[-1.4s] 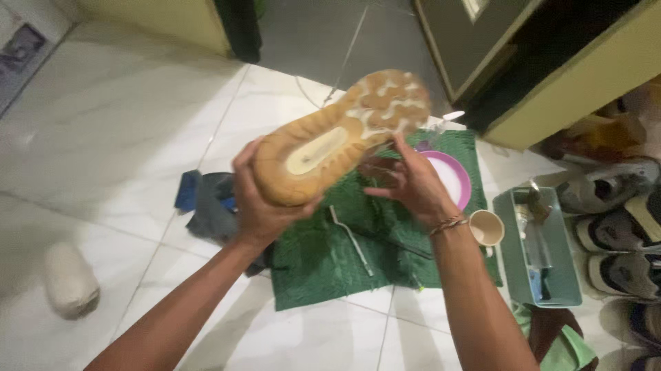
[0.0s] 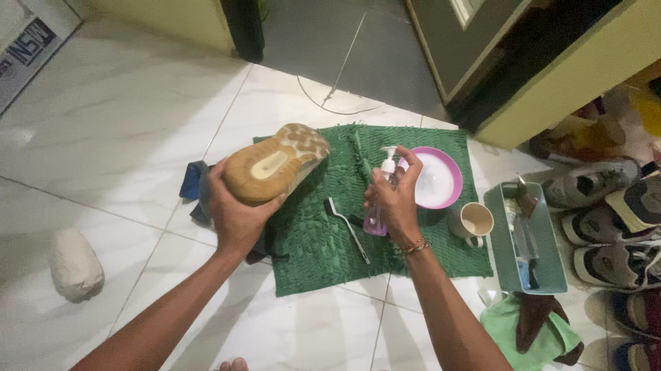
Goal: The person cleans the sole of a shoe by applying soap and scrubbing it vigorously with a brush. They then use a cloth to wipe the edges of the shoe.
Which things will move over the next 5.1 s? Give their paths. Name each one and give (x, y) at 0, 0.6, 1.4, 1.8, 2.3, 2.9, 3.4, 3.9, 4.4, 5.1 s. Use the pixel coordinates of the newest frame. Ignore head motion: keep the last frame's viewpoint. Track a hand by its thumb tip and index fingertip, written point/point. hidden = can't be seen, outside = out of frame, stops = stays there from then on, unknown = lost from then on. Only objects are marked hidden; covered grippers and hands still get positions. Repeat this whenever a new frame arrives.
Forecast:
sneaker with tan sole: (277, 165) (264, 161) (334, 136) (338, 142) (338, 149) (352, 147) (319, 143) (330, 143) (337, 150) (341, 145)
clear pump spray bottle: (380, 196) (373, 181) (338, 184) (362, 180) (390, 166) (418, 165) (488, 133) stops
white toothbrush with dark bristles: (349, 229) (349, 229) (349, 229) (349, 229) (349, 229) (349, 229) (349, 229) (349, 229) (390, 194) (441, 211)
black toothbrush: (367, 226) (367, 226) (367, 226) (367, 226) (367, 226) (367, 226) (367, 226) (367, 226) (367, 226) (416, 213)
left hand: (283, 196)/(227, 159) (265, 199)/(216, 158) (323, 183)/(276, 132) (329, 187)/(283, 135) (330, 192)/(285, 139) (336, 186)/(287, 136) (307, 176)/(256, 135) (327, 166)/(283, 123) (338, 173)/(299, 132) (337, 174)/(299, 119)
right hand: (377, 169)/(399, 149) (381, 158)/(400, 130) (345, 160)/(338, 137) (367, 152)/(366, 128) (397, 140)/(398, 118) (425, 142)/(436, 121) (500, 121)/(504, 120) (450, 166)/(450, 163) (402, 229)/(394, 211) (384, 233)/(392, 227)

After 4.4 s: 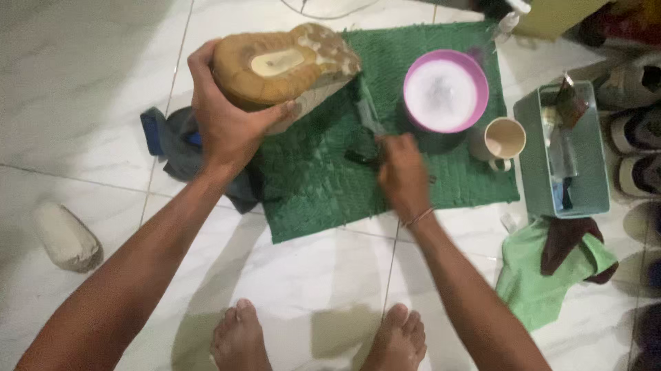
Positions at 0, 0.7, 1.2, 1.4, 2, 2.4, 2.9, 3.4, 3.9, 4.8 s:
sneaker with tan sole: (286, 70) (282, 62) (263, 43) (252, 38) (336, 68) (333, 85) (329, 100) (329, 100) (320, 93) (292, 100)
white toothbrush with dark bristles: (371, 122) (440, 139) stops
black toothbrush: (372, 163) (370, 155) (295, 124) (285, 121) (459, 86) (483, 84) (363, 111) (344, 117) (333, 108) (345, 84)
left hand: (294, 103)/(223, 49) (284, 104)/(210, 26) (274, 85)/(185, 9) (263, 80)/(173, 8) (336, 108)/(282, 18) (317, 139)/(278, 43) (310, 157)/(286, 70) (303, 162)/(285, 76) (304, 163)/(266, 69) (288, 158)/(244, 72)
right hand: (391, 163)/(381, 142) (371, 169)/(379, 161) (284, 168)/(301, 121) (280, 163)/(293, 123) (469, 90)/(466, 90) (483, 98)/(487, 92) (365, 101)/(367, 99) (348, 107)/(346, 106) (354, 75)/(357, 91) (335, 75)/(343, 92)

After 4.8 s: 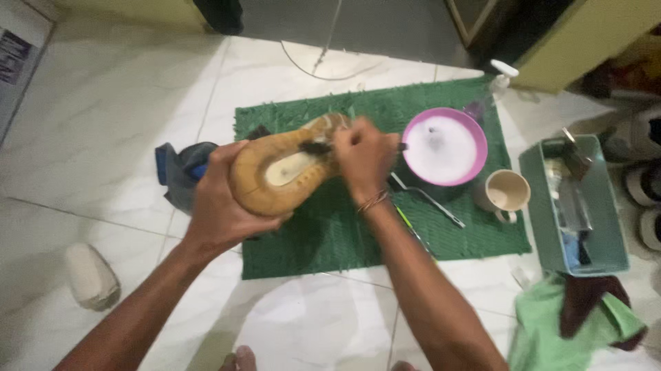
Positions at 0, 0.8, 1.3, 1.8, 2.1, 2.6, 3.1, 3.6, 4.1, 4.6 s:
sneaker with tan sole: (292, 165) (287, 172) (285, 178) (293, 175) (291, 176) (297, 177) (299, 173) (299, 172) (305, 169) (300, 165)
black toothbrush: (341, 148) (300, 183) (324, 168) (305, 172) (326, 162) (346, 157) (336, 151) (327, 157) (338, 152) (334, 149)
left hand: (289, 217)/(248, 144) (276, 229)/(250, 157) (266, 229)/(251, 153) (281, 228)/(256, 160) (287, 227)/(255, 160) (288, 231)/(266, 156) (295, 228)/(266, 154) (290, 223)/(272, 149) (291, 218)/(284, 141) (292, 213)/(277, 137)
right hand: (335, 138)/(343, 152) (322, 158)/(328, 169) (331, 146)/(339, 153) (311, 150)/(320, 160) (323, 154)/(327, 164) (334, 151)/(340, 162) (333, 141)/(341, 151) (336, 139)/(344, 148) stops

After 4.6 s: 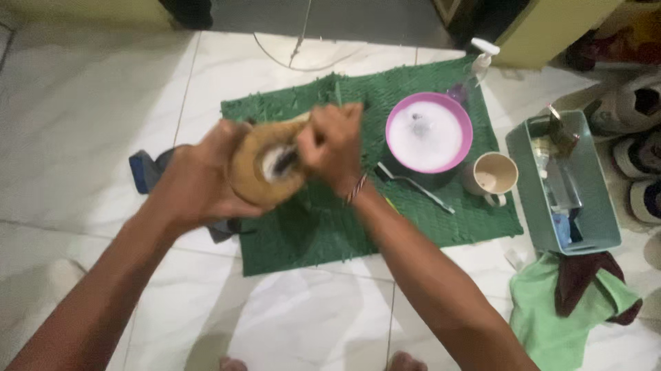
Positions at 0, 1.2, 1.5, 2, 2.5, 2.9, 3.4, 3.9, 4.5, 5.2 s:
sneaker with tan sole: (277, 161) (292, 162) (288, 160) (289, 160) (294, 171) (296, 164) (291, 166) (289, 166) (279, 177) (217, 168)
black toothbrush: (312, 141) (303, 182) (311, 177) (325, 165) (339, 172) (302, 203) (298, 186) (290, 178) (338, 168) (438, 138)
left hand: (271, 210)/(251, 133) (279, 214)/(250, 143) (275, 216)/(246, 139) (278, 216)/(246, 140) (276, 228)/(251, 156) (269, 221)/(253, 152) (272, 226)/(249, 157) (279, 224)/(239, 172) (265, 235)/(223, 166) (204, 216)/(144, 144)
right hand: (312, 128)/(324, 137) (309, 159)/(318, 171) (318, 159)/(323, 170) (326, 150)/(331, 162) (336, 155)/(338, 166) (325, 171)/(330, 178) (317, 158)/(323, 168) (301, 153)/(307, 158) (326, 160)/(335, 165) (446, 142)/(443, 137)

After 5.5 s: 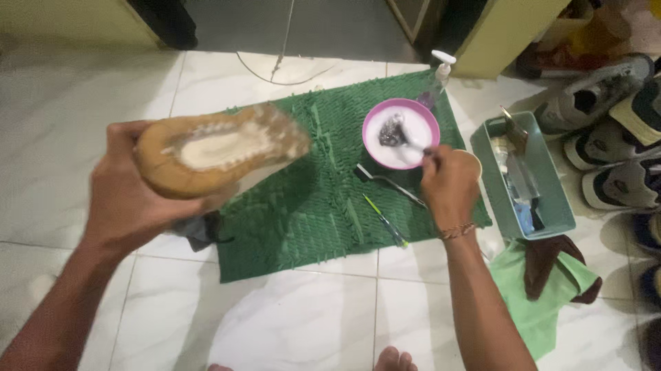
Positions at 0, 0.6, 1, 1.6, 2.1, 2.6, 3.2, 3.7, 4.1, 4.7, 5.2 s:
sneaker with tan sole: (222, 151) (267, 178) (275, 187) (277, 185) (274, 186) (265, 188) (263, 186) (263, 185) (268, 181) (261, 176) (260, 178)
black toothbrush: (418, 148) (343, 160) (291, 193) (324, 183) (326, 183) (311, 175) (296, 179) (298, 174) (290, 173) (285, 166) (310, 180)
left hand: (217, 198)/(155, 131) (251, 232)/(215, 161) (253, 242)/(232, 167) (262, 238)/(240, 164) (257, 238)/(236, 163) (242, 238)/(232, 165) (235, 233)/(235, 156) (240, 233)/(234, 154) (246, 232)/(228, 154) (242, 231)/(222, 149) (241, 229)/(218, 150)
right hand: (426, 156)/(431, 151) (333, 159)/(336, 156) (298, 184)/(298, 180) (313, 180)/(310, 179) (315, 175)/(312, 176) (301, 174)/(300, 173) (299, 167)/(297, 168) (297, 170)/(298, 166) (285, 166)/(286, 167) (278, 176)/(283, 174) (296, 185)/(300, 181)

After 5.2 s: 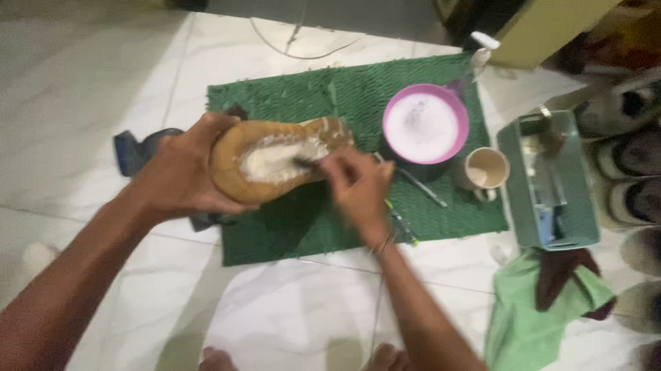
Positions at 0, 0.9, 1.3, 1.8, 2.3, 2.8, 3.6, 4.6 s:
sneaker with tan sole: (278, 160) (284, 165) (285, 162) (291, 167) (290, 174) (289, 182) (301, 162) (299, 170)
black toothbrush: (330, 166) (319, 186) (333, 172) (348, 180) (347, 177) (348, 182) (348, 185) (329, 177)
left hand: (255, 212)/(236, 125) (283, 197)/(226, 148) (282, 199)/(226, 148) (278, 219)/(239, 149) (270, 232)/(242, 152) (264, 234)/(239, 164) (289, 215)/(253, 141) (289, 228)/(277, 130)
right hand: (316, 170)/(319, 167) (330, 173)/(327, 175) (328, 176)/(329, 182) (336, 176)/(335, 180) (333, 173)/(332, 175) (334, 179)/(333, 181) (336, 185)/(346, 200) (328, 154)/(346, 171)

